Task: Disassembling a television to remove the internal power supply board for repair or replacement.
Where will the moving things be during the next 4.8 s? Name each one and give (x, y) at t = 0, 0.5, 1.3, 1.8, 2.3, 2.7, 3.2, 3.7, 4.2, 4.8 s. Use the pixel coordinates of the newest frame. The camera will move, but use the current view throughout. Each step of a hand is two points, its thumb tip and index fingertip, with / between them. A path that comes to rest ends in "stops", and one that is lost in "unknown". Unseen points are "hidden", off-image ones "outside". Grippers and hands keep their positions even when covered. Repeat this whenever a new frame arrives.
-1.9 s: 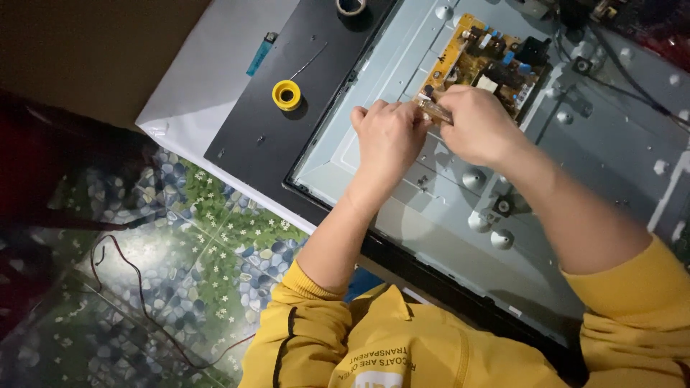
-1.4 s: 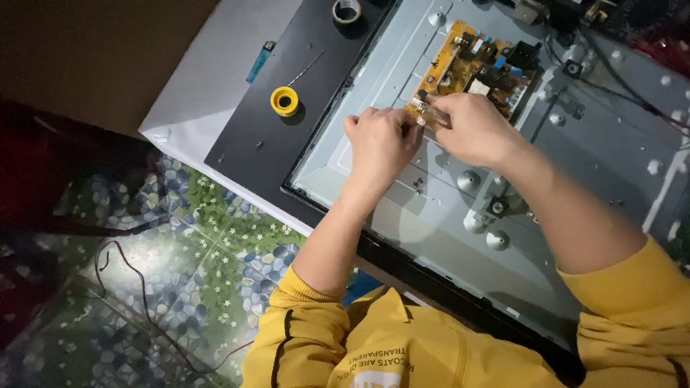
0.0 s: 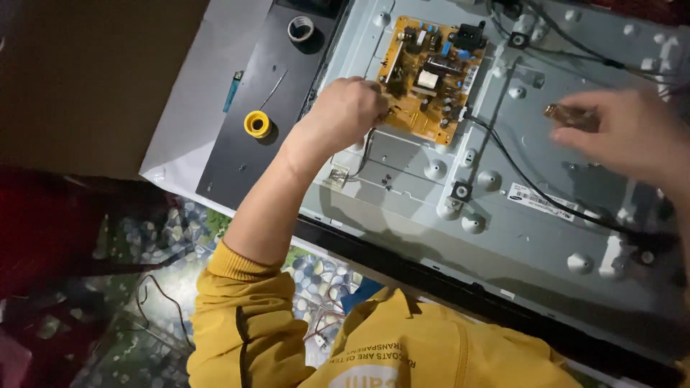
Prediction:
clear-handled screwdriver: (571, 116) (557, 139) (623, 173) (472, 115) (468, 116) (469, 113) (469, 112) (473, 108) (466, 110) (468, 119)
left hand: (378, 115)/(374, 116) (377, 114)/(374, 111) (355, 151)/(360, 139) (448, 166)/(455, 100) (443, 160)/(453, 102) (442, 160)/(450, 103) (441, 160)/(448, 103) (441, 160)/(455, 106) (446, 149)/(451, 111) (446, 149)/(448, 113)
right hand: (561, 137)/(563, 113) (548, 160)/(547, 131) (602, 189)/(604, 155) (473, 127)/(477, 116) (470, 127)/(479, 126) stops

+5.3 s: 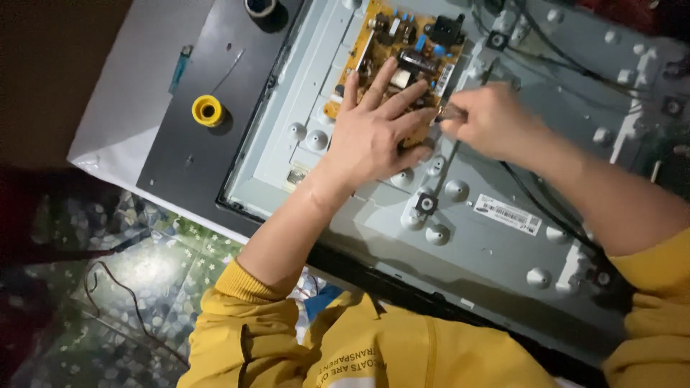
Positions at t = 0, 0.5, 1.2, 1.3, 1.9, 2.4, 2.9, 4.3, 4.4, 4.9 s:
clear-handled screwdriver: (453, 113) (453, 107) (481, 84) (502, 66) (510, 84) (514, 110) (515, 122) (486, 80) (494, 74) (466, 113)
left hand: (427, 153)/(432, 108) (423, 156)/(420, 100) (420, 165)/(419, 104) (419, 165)/(418, 106) (426, 172)/(430, 141) (426, 212)/(428, 174) (427, 209)/(427, 176) (394, 158)/(390, 140) (392, 159)/(389, 142) (404, 151)/(392, 126)
right hand: (453, 121)/(462, 123) (442, 127)/(444, 95) (468, 102)/(478, 103) (476, 80)/(496, 91) (473, 107)/(479, 91) (481, 130)/(481, 113) (485, 142)/(482, 127) (461, 89)/(455, 100) (465, 83)/(456, 88) (460, 129)/(467, 108)

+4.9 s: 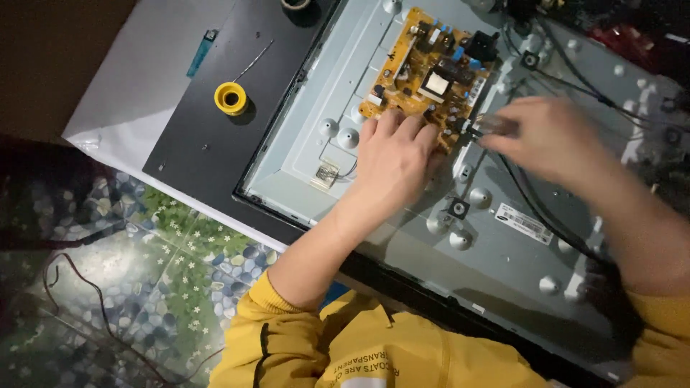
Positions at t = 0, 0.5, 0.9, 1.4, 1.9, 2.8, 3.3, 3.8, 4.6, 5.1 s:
clear-handled screwdriver: (496, 126) (480, 123) (478, 122) (483, 126) (483, 131) (487, 130) (489, 132) (491, 134) (495, 134) (585, 122)
black cable with white connectors: (566, 239) (566, 239) (583, 234) (589, 226) (588, 220) (596, 219) (595, 221) (596, 223) (585, 225) (583, 250)
left hand: (442, 157)/(435, 131) (465, 143)/(475, 103) (460, 136)/(471, 109) (463, 130)/(468, 117) (460, 130)/(467, 117) (458, 131)/(464, 117) (455, 134)/(464, 117) (454, 134)/(465, 117) (457, 134)/(467, 117) (460, 128)/(470, 111)
right hand: (490, 141)/(497, 121) (475, 131)/(488, 126) (479, 132)/(489, 125) (482, 131)/(495, 132) (483, 134)/(498, 135) (487, 137)/(498, 131) (487, 138)/(499, 135) (490, 135)/(503, 135) (494, 142)/(498, 137) (569, 132)/(587, 130)

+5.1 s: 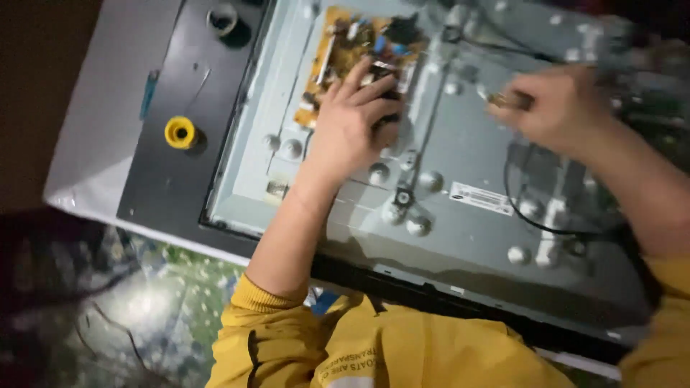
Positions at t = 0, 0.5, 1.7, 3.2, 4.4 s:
clear-handled screwdriver: (511, 100) (508, 117) (476, 260) (476, 260) (454, 128)
black cable with white connectors: (534, 223) (522, 221) (558, 238) (561, 253) (514, 213)
left hand: (391, 130)/(396, 114) (396, 143)/(403, 109) (433, 240)/(433, 233) (436, 257)/(440, 242) (390, 119)/(391, 115)
right hand: (499, 113)/(514, 107) (470, 141)/(483, 125) (455, 241)/(454, 243) (451, 255)/(453, 252) (444, 141)/(452, 111)

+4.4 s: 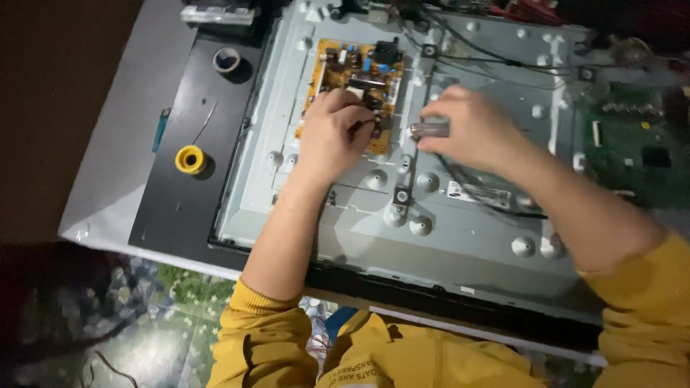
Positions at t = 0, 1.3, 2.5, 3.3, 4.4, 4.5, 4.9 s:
clear-handled screwdriver: (432, 129) (659, 269) (645, 255) hidden (647, 242) (661, 252) (640, 249)
black cable with white connectors: (507, 209) (655, 272) (665, 285) (616, 253) (616, 253) (539, 206) (441, 179)
left hand: (371, 125)/(372, 121) (494, 227)/(510, 211) (509, 236)/(520, 213) (609, 164)/(616, 159) (658, 175)/(665, 138) (659, 175)/(667, 139) (651, 177)/(663, 140)
right hand: (425, 142)/(429, 115) (641, 265)/(658, 254) (626, 248)/(649, 237) (580, 193)/(584, 196) (592, 195)/(595, 201) (592, 197)/(597, 215) (606, 239)/(615, 225)

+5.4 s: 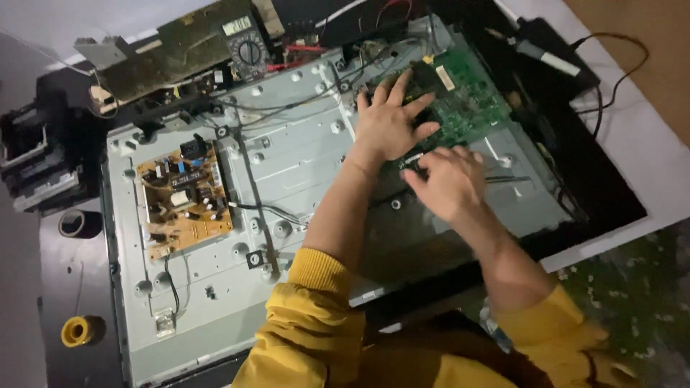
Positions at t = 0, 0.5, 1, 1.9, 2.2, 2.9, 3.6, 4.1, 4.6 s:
clear-handled screwdriver: (480, 180) (475, 178) (470, 175) (474, 178) (473, 175) (477, 177) (475, 178) (476, 180) (454, 272)
black cable with white connectors: (296, 220) (306, 225) (307, 228) (312, 221) (312, 221) (317, 218) (325, 209) (328, 205) (338, 177)
right hand: (409, 173)/(425, 171) (415, 168)/(421, 172) (412, 169)/(415, 175) (415, 180)/(421, 187) (414, 180)/(420, 185) (419, 179)/(429, 187) (417, 185)/(430, 192) (420, 184)/(434, 194) (429, 210)/(442, 220)

